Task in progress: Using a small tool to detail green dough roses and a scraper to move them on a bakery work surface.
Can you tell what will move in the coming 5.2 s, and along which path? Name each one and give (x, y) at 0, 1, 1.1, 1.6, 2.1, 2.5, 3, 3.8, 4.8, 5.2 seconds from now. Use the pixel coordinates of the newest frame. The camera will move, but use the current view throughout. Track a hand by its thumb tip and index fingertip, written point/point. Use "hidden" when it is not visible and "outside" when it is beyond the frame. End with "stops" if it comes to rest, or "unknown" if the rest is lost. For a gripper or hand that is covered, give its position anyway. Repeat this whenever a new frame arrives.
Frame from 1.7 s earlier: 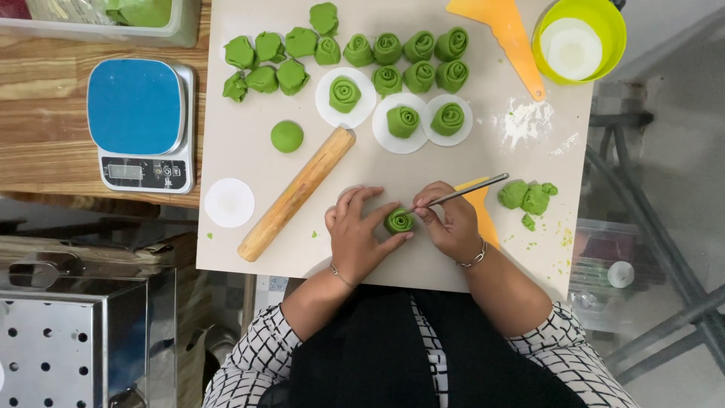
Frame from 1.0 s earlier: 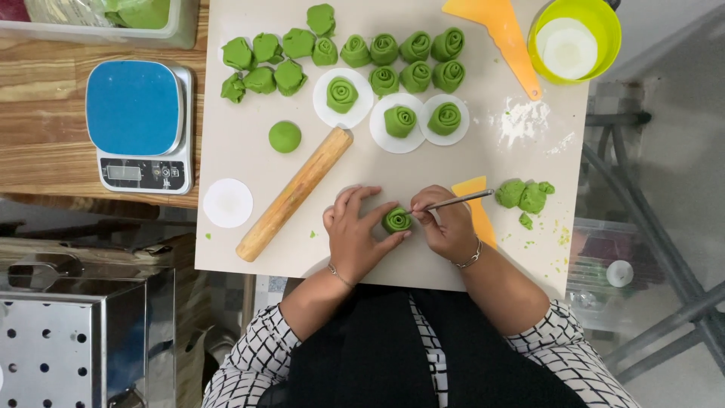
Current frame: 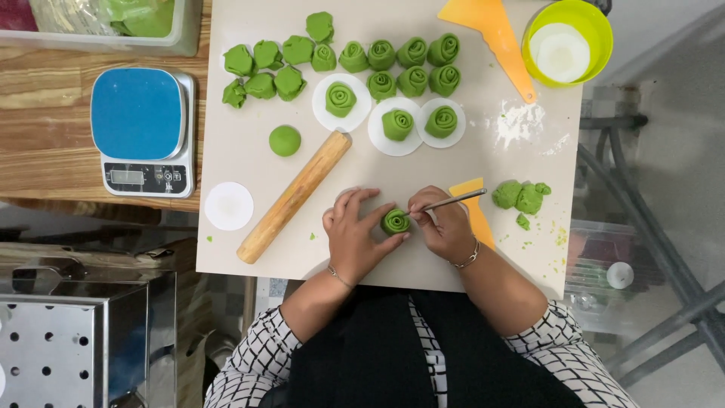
thin metal detailing stick: (445, 203) (446, 199) (447, 198) (442, 198) (440, 192) stops

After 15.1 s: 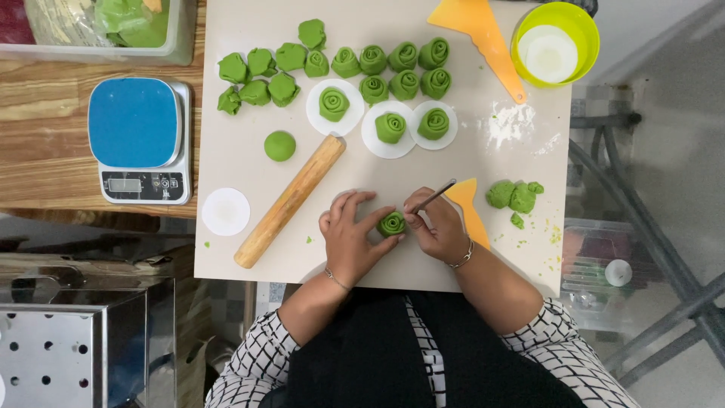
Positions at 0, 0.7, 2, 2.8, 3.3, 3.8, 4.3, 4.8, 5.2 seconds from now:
thin metal detailing stick: (431, 198) (429, 197) (457, 173) (441, 221) (458, 221) (457, 228) stops
small orange scraper: (470, 213) (470, 213) (470, 213) (470, 213) (470, 213) (470, 213) (483, 205) (450, 249) (418, 243)
left hand: (398, 237)/(392, 211) (398, 238)/(392, 211) (399, 245)/(387, 213) (395, 245)/(390, 216) (392, 254)/(384, 222) (389, 251)/(382, 215) (395, 250)/(392, 215) (397, 241)/(386, 211) (391, 237)/(383, 211)
right hand: (406, 211)/(404, 212) (404, 214)/(403, 214) (438, 192)/(437, 174) (444, 242)/(444, 223) (451, 239)/(459, 223) (472, 250)/(486, 248) (480, 236)/(499, 227) (475, 263)/(469, 250) (440, 251)/(436, 241)

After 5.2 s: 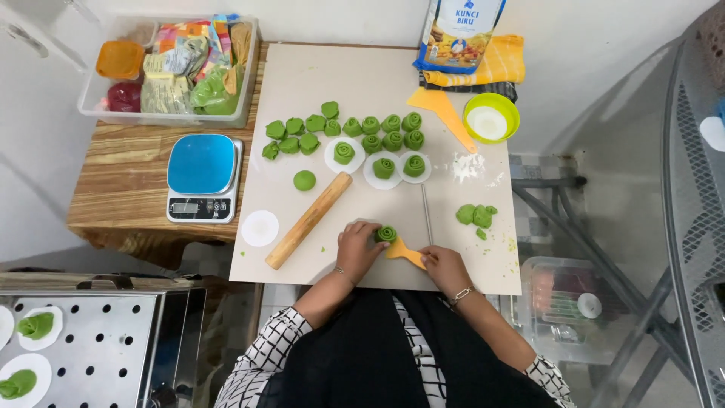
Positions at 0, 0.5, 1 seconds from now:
small orange scraper: (407, 253) (398, 248) (394, 237)
left hand: (386, 244)/(380, 226) (384, 243)/(378, 225) (351, 217)/(345, 199)
right hand: (423, 257)/(420, 252) (413, 251)/(411, 246) (412, 243)/(408, 237)

